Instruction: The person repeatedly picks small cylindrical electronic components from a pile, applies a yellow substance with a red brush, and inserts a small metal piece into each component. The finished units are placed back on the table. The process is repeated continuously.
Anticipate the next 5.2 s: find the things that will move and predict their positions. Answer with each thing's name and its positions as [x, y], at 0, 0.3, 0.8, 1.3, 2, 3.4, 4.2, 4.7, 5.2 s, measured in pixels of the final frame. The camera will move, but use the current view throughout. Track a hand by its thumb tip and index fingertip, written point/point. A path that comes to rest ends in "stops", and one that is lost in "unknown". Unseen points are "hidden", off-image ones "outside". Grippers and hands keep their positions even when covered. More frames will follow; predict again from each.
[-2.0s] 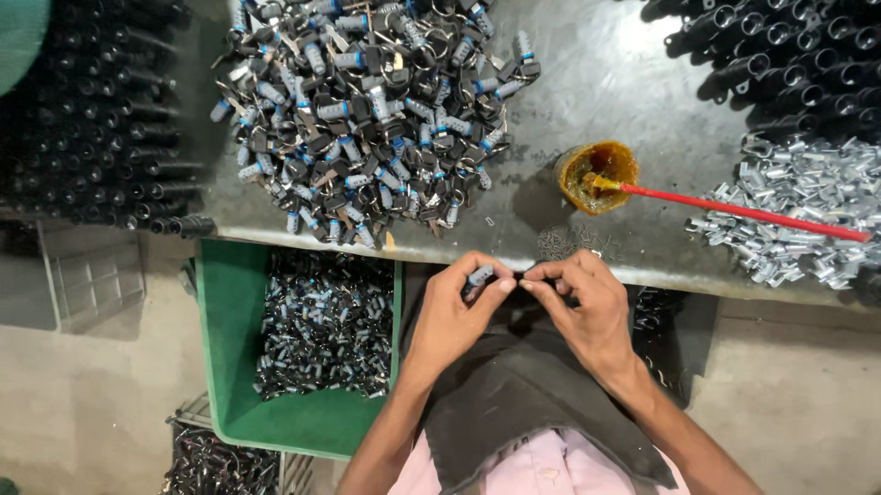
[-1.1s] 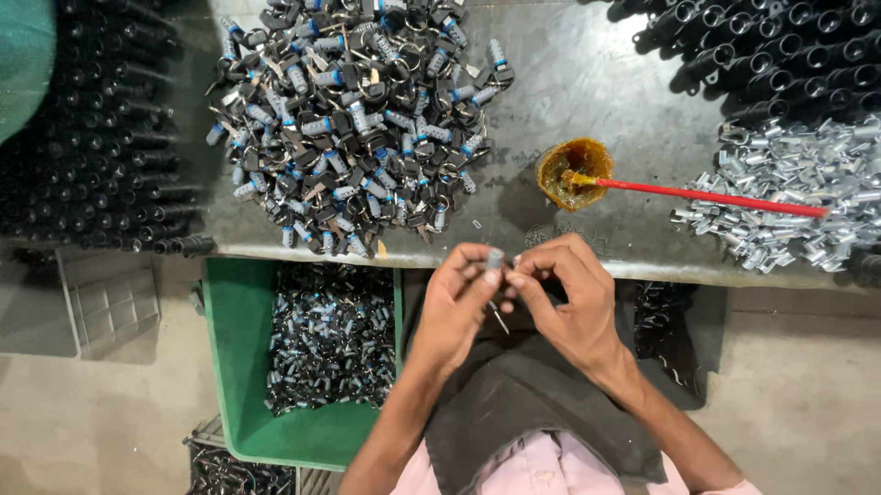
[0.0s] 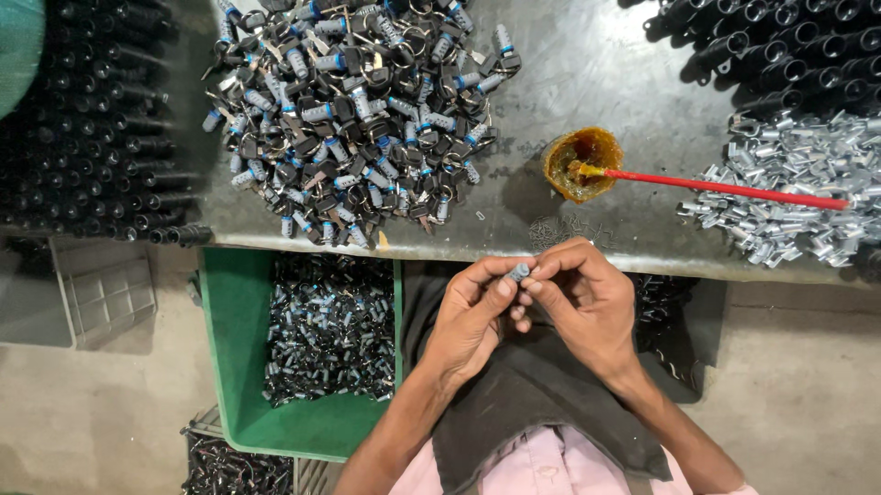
red-handled brush: [713, 187] [713, 187] [713, 187] [730, 200] [700, 193] [700, 193] [700, 193] [705, 183] [681, 197]
grey lock cylinder with keys: [519, 274] [521, 270] [525, 276] [530, 205] [371, 306] hidden hidden hidden hidden
grey lock cylinder with keys: [442, 209] [442, 209] [442, 209] [442, 209] [442, 209] [411, 192] [513, 268] [525, 212] [498, 251]
left hand: [510, 282]/[527, 264] [510, 279]/[526, 261] [513, 283]/[533, 270] [513, 212]/[525, 205] [399, 327]/[397, 319] [413, 197]/[406, 181] [499, 276]/[516, 259] [506, 225]/[516, 216] [485, 264]/[504, 241]
right hand: [533, 283]/[542, 275] [531, 282]/[541, 276] [536, 290]/[553, 256] [693, 188]/[691, 184] [537, 275]/[532, 243] [543, 280]/[552, 278] [523, 280]/[537, 265] [675, 184]/[677, 175] [654, 202]/[651, 188]

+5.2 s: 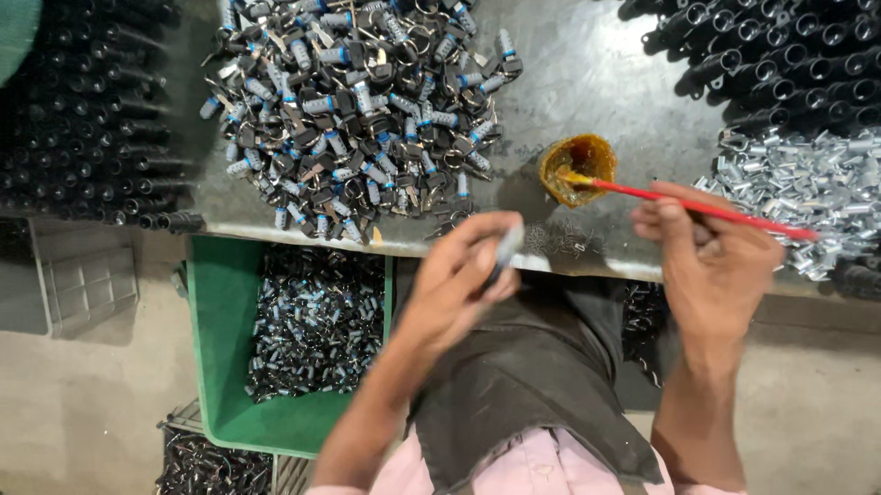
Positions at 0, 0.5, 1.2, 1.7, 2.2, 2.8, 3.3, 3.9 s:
grey lock cylinder with keys: [463, 186] [458, 210] [453, 242] [474, 247] [485, 258] [506, 267] [511, 272] [558, 283]
left hand: [493, 261]/[512, 240] [483, 192]/[462, 186] [455, 252]/[470, 239] [473, 256]/[482, 247] [483, 268]/[488, 252] [499, 281]/[505, 267] [501, 289]/[506, 272] [547, 297]/[549, 280]
right hand: [662, 210]/[659, 197] [528, 259]/[527, 230] [512, 272]/[510, 236] [519, 270]/[528, 230] [524, 276]/[521, 264] [520, 281]/[528, 273] [600, 275]/[584, 273] [587, 274]/[580, 285]

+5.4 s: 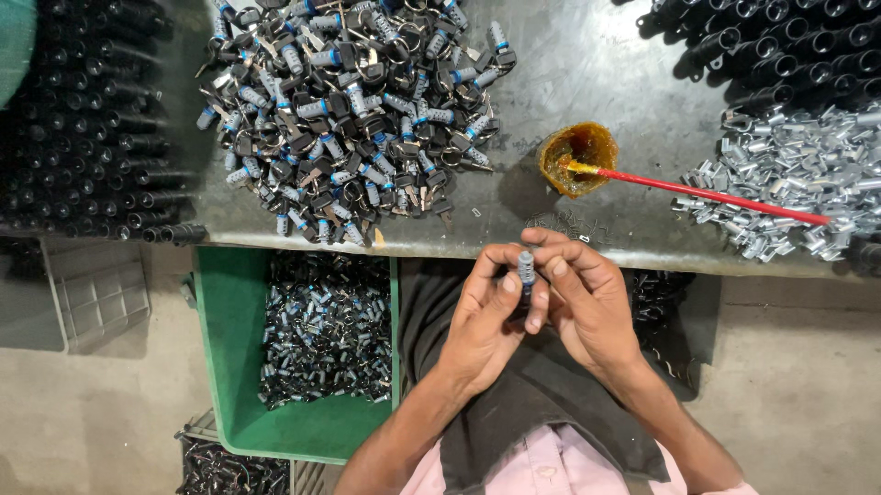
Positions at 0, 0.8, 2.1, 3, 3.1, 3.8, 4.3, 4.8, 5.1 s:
grey lock cylinder with keys: hidden hidden [482, 259] [523, 281] [529, 280] [556, 282] [525, 213] [481, 287] hidden
left hand: [509, 280]/[522, 268] [479, 157]/[473, 146] [478, 263]/[499, 257] [520, 294]/[528, 273] [524, 294]/[534, 273] [545, 287]/[561, 269] [512, 227]/[521, 216] [460, 297]/[487, 271] [380, 330]/[368, 325]
right hand: [558, 260]/[541, 257] [524, 239]/[529, 215] [530, 252]/[529, 241] [542, 290]/[545, 278] [548, 290]/[549, 279] [573, 290]/[593, 248] [701, 194]/[698, 190] [610, 258]/[603, 236] [506, 277]/[489, 247]

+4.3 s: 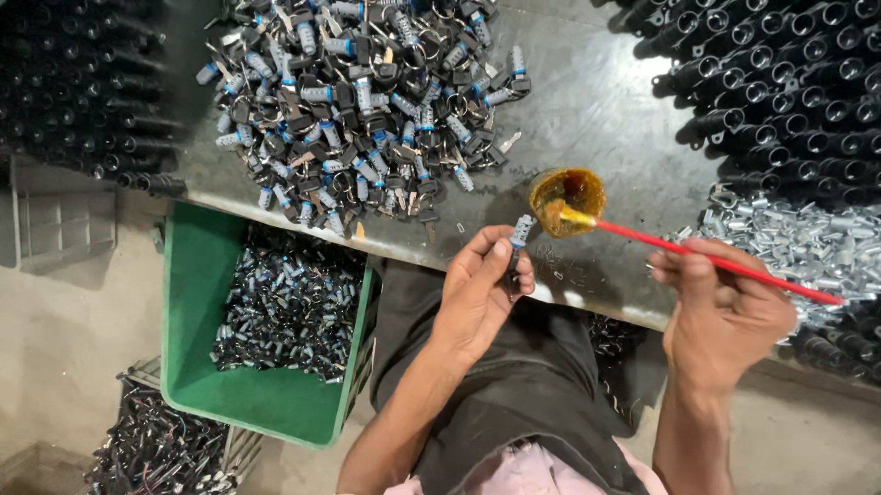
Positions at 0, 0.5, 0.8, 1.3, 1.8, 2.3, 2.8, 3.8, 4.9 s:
red-handled brush: [702, 257] [692, 249] [692, 249] [692, 249] [692, 249] [692, 249] [692, 249] [691, 266] [678, 253]
grey lock cylinder with keys: [520, 234] [464, 300] hidden hidden hidden hidden hidden hidden hidden
grey lock cylinder with keys: [464, 179] [464, 179] [464, 179] [471, 175] [477, 171] [488, 287] [497, 298] [533, 222] hidden
left hand: [505, 245]/[515, 235] [441, 307]/[472, 285] [354, 320]/[342, 312] [473, 181]/[484, 166] [471, 182]/[469, 164] [475, 301]/[488, 283] [481, 307]/[500, 292] [510, 231]/[526, 225] [468, 170]/[473, 153]
right hand: [693, 250]/[691, 245] [593, 294]/[591, 270] [489, 292]/[478, 259] [470, 284]/[470, 274] [532, 296]/[539, 298] [502, 306]/[509, 298] [508, 312]/[517, 306] [699, 260]/[698, 250] [484, 286]/[487, 274]

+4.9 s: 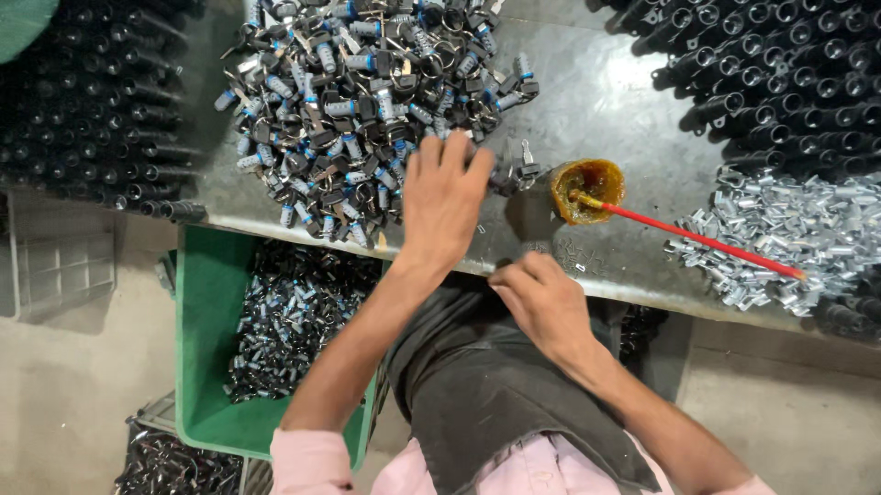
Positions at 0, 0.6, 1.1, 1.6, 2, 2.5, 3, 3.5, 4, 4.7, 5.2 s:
red-handled brush: [690, 237] [690, 237] [690, 237] [690, 237] [690, 237] [690, 237] [690, 237] [690, 237] [690, 237] [690, 237] [708, 232]
grey lock cylinder with keys: hidden [457, 275] [515, 284] [523, 297] [532, 298] [534, 297] [537, 296] [529, 291] [531, 295] [540, 311] [534, 221]
left hand: [473, 179]/[478, 162] [442, 271]/[470, 255] [503, 298]/[515, 287] [510, 303]/[531, 287] [518, 302]/[537, 286] [526, 302]/[542, 285] [526, 300]/[543, 285] [518, 296]/[535, 281] [522, 299]/[539, 287] [526, 304]/[550, 302] [517, 228]/[526, 224]
right hand: [496, 289]/[499, 278] [538, 300]/[545, 292] [525, 302]/[535, 292] [537, 304]/[548, 293] [543, 307]/[553, 298] [549, 309]/[561, 304] [549, 309]/[560, 301] [541, 306]/[550, 296] [544, 313]/[554, 304] [560, 314]/[594, 277] [697, 228]/[697, 226]

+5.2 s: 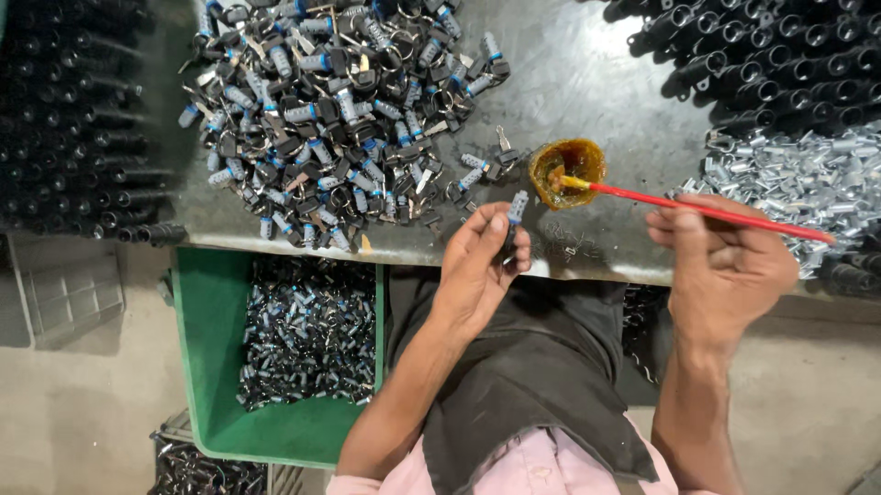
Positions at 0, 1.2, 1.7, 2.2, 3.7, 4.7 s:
red-handled brush: [695, 209] [668, 189] [668, 189] [668, 189] [672, 190] [679, 200]
grey lock cylinder with keys: [469, 179] [469, 179] [477, 184] [497, 272] [511, 239] hidden
small silver metal piece: hidden [606, 271] [607, 272] [520, 272] hidden hidden
left hand: [499, 220]/[509, 214] [374, 295]/[366, 286] [479, 194]/[469, 180] [494, 288]/[504, 263] [495, 254]/[504, 239] [394, 267]/[392, 247]
right hand: [687, 203]/[686, 201] [609, 286]/[606, 252] [614, 291]/[610, 269] [537, 293]/[547, 282] [667, 207]/[676, 186] [603, 282]/[599, 253]

